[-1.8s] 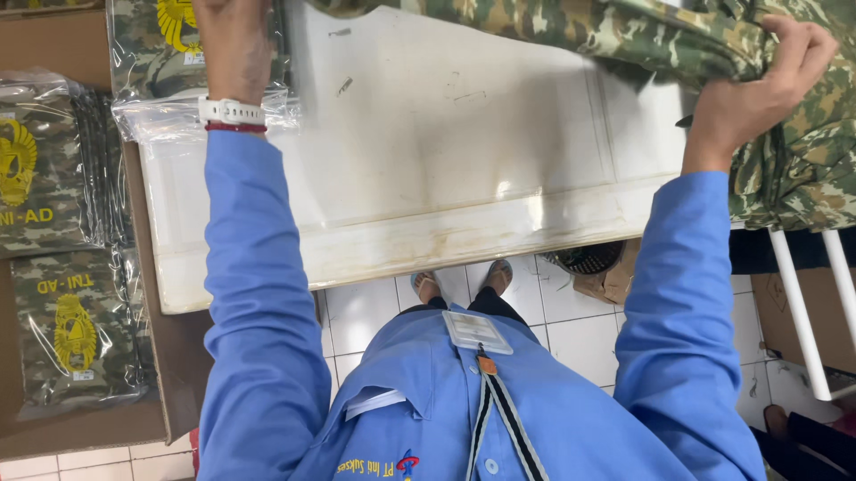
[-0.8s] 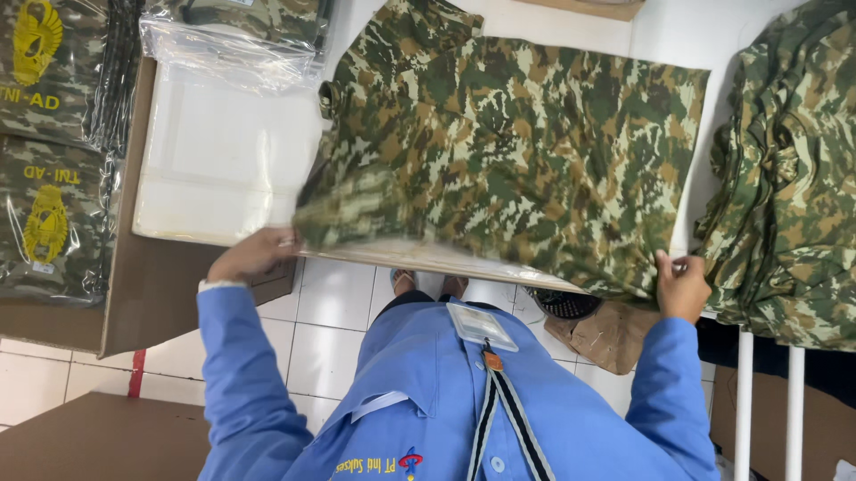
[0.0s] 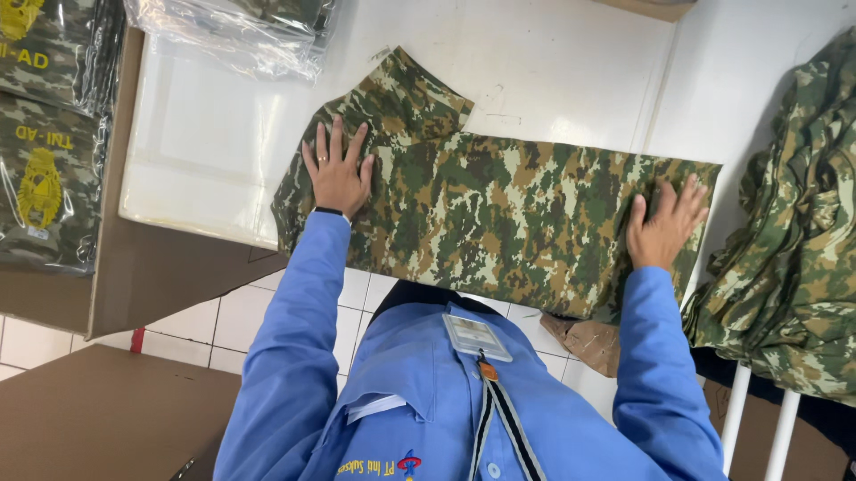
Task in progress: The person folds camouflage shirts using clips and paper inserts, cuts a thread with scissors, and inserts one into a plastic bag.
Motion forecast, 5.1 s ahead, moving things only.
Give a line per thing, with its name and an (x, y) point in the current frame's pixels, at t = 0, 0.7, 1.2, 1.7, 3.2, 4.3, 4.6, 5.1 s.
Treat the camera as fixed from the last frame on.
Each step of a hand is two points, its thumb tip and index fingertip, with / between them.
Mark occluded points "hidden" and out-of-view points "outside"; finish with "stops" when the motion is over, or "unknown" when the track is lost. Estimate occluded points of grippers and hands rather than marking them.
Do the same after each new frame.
camouflage shirt: (495, 216) (513, 155) (518, 160) (507, 160) (496, 56) stops
left hand: (372, 156)/(365, 124) (412, 25)/outside (313, 196)/(284, 171) (288, 207)/(265, 183) outside outside outside outside
right hand: (644, 198)/(660, 190) (682, 94)/(713, 75) (654, 275)/(684, 264) (659, 258)/(685, 255) outside outside outside outside

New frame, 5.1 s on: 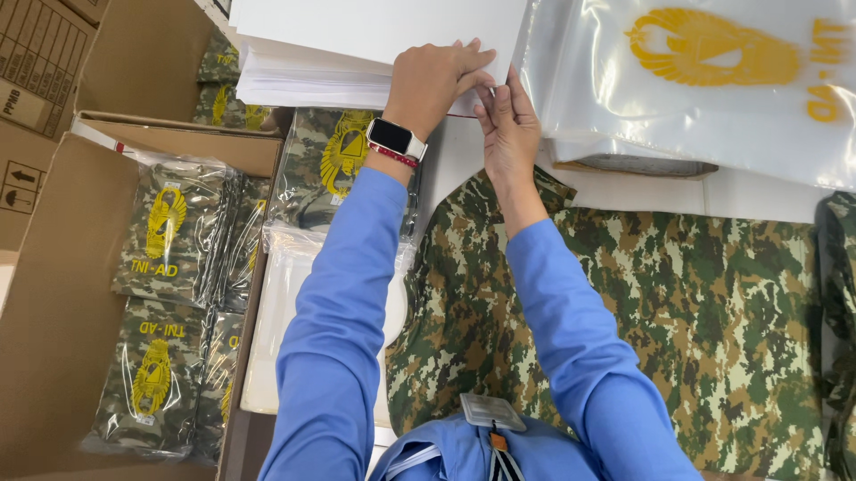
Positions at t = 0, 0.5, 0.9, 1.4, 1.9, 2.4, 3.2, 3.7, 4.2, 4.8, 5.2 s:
camouflage shirt: (626, 318) (626, 318) (626, 318) (626, 318) (626, 318) (626, 318) (626, 318) (628, 314) (636, 317) (629, 385) (660, 406)
white paper insert: (377, 20) (379, 20) (404, 36) (543, 249) (509, 350) (493, 356) (500, 328) (509, 327) (509, 327) (509, 363) (512, 383)
left hand: (491, 77)/(493, 60) (492, 77)/(493, 59) (511, 96)/(517, 76) (449, 372)/(454, 347) (399, 390)/(384, 368) (446, 394)/(428, 369) (448, 374)/(424, 366) (444, 212)/(434, 193) (443, 244)/(438, 239) (424, 315)/(430, 307) (435, 314)/(435, 310)
right hand: (502, 91)/(510, 70) (498, 94)/(511, 70) (598, 50)/(555, 56) (660, 262)/(669, 241) (596, 348)/(606, 341) (578, 337)/(589, 330) (590, 318)/(602, 329) (737, 241)/(740, 214) (791, 296)/(786, 291) (622, 290)/(629, 279) (541, 351)/(532, 337)

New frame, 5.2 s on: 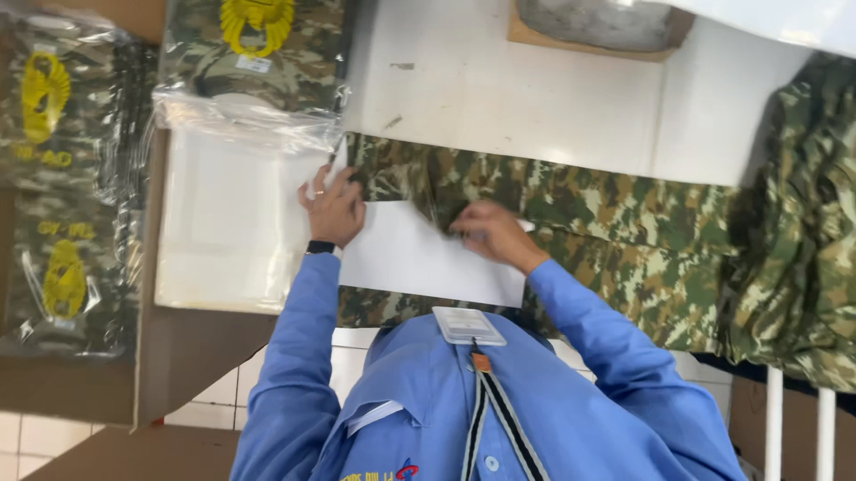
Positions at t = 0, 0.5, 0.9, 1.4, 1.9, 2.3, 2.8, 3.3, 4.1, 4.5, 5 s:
camouflage shirt: (542, 240) (604, 255) (559, 283) (535, 245) (555, 286) (532, 237) (559, 301) (536, 302) (402, 269) (379, 265) (374, 256)
white paper insert: (415, 251) (429, 271) (328, 179) stops
left hand: (354, 199)/(354, 194) (351, 196)/(350, 196) (391, 245)/(378, 250) (357, 298)/(333, 293) (445, 213)/(444, 216) (392, 349)/(385, 347) (389, 364)/(376, 341) (363, 213)/(384, 209) (337, 234)/(329, 236) (340, 231)/(327, 233) (355, 193)/(348, 187)
right hand: (464, 233)/(455, 220) (705, 226)/(727, 208) (675, 338)/(706, 329) (664, 334)/(679, 335) (670, 339)/(670, 330) (672, 335)/(674, 331) (678, 369)/(672, 364) (718, 278)/(699, 264) (385, 211)/(388, 186) (407, 153)/(418, 144) (360, 211)/(360, 197)

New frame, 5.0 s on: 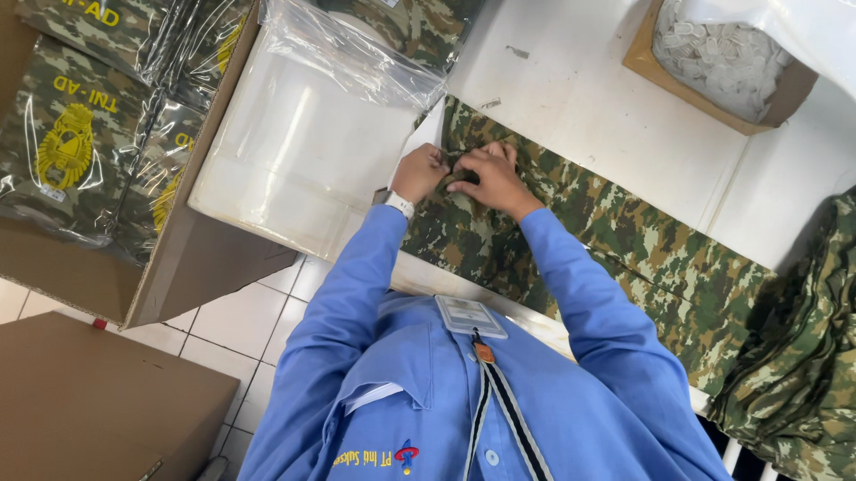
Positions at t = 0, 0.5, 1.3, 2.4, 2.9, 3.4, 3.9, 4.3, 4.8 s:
camouflage shirt: (582, 240) (577, 233) (598, 235) (561, 213) (535, 219) (541, 221) (542, 221) (546, 216) (561, 237)
clear plastic clip: hidden hidden hidden (452, 184) (422, 183) (419, 180) (423, 181) (442, 179) (442, 185)
left hand: (445, 166)/(438, 158) (437, 185)/(430, 173) (437, 179)/(424, 173) (428, 186)/(419, 178) (426, 191)/(415, 179) (424, 186)/(414, 177) (425, 189)/(419, 177) (447, 188)/(429, 175) (447, 197)/(432, 177)
right hand: (453, 185)/(458, 172) (451, 173)/(457, 168) (683, 72)/(684, 62) (459, 186)/(453, 175) (436, 176)/(432, 179) (431, 191)/(422, 175) (443, 193)/(430, 178) (449, 178)/(450, 175) (448, 173)/(449, 170)

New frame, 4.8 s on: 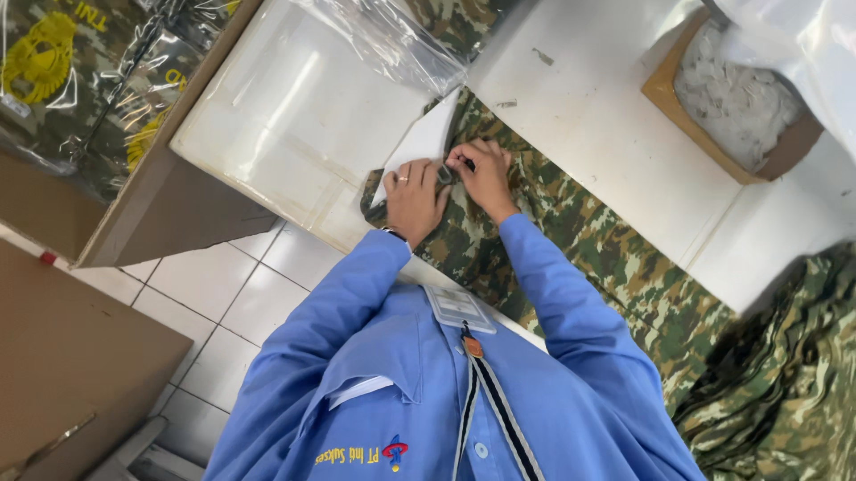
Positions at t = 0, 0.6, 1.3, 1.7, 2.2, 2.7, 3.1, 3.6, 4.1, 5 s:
camouflage shirt: (555, 247) (567, 259) (576, 266) (564, 255) (595, 289) (503, 234) (475, 246) (476, 246) (469, 240) (481, 239)
white paper insert: (423, 139) (423, 139) (423, 139) (423, 139) (423, 139) (430, 148) (450, 126) (456, 134) (451, 141) (460, 141)
clear plastic clip: (445, 174) (480, 195) (480, 195) (480, 195) (480, 195) hidden hidden hidden hidden hidden
left hand: (447, 187)/(436, 164) (538, 236)/(549, 229) (565, 256)/(568, 245) (566, 268)/(575, 262) (564, 308)/(576, 293) (445, 243)/(425, 236) (410, 196)/(396, 188) (405, 169)/(396, 167) (401, 167)/(386, 163) (501, 164)/(496, 157)
right hand: (453, 162)/(454, 159) (646, 320)/(658, 313) (712, 368)/(715, 346) (691, 348)/(704, 357) (722, 294)/(738, 265) (587, 230)/(604, 232) (560, 248)/(566, 244) (534, 150)/(547, 147) (483, 120)/(486, 117) (539, 137)/(530, 111)

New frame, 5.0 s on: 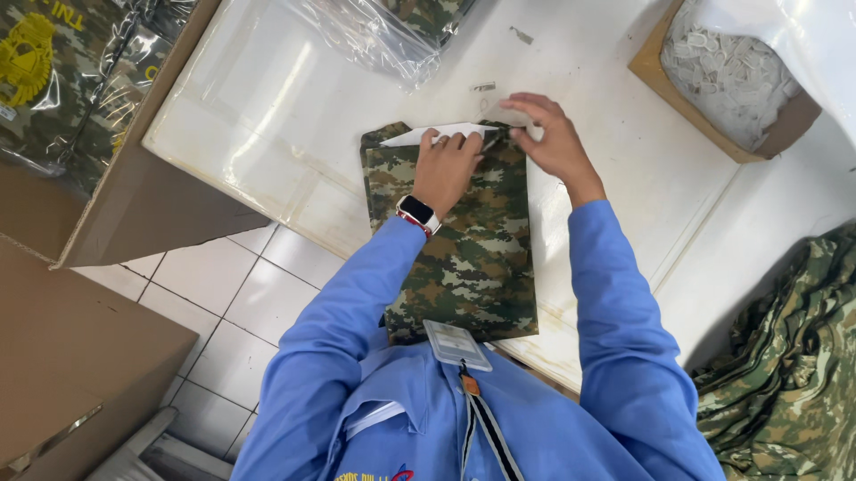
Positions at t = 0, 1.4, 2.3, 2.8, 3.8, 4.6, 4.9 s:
camouflage shirt: (457, 234) (462, 232) (457, 229) (466, 224) (556, 244) (557, 251) (566, 264)
white paper insert: (441, 132) (424, 131) (471, 119) (454, 105) (619, 149) (602, 139) (628, 153)
clear plastic clip: hidden (506, 141) hidden hidden hidden (635, 158) (679, 194)
left hand: (478, 156)/(471, 149) (494, 138)/(489, 130) (469, 147)/(453, 133) (442, 191)/(450, 155) (556, 132)/(546, 120) (619, 166)/(611, 158) (616, 166)/(615, 165)
right hand: (512, 127)/(502, 100) (522, 161)/(515, 156) (519, 123)/(530, 117) (530, 131)/(537, 144) (656, 194)/(671, 193) (646, 148)/(641, 146) (677, 201)/(669, 199)

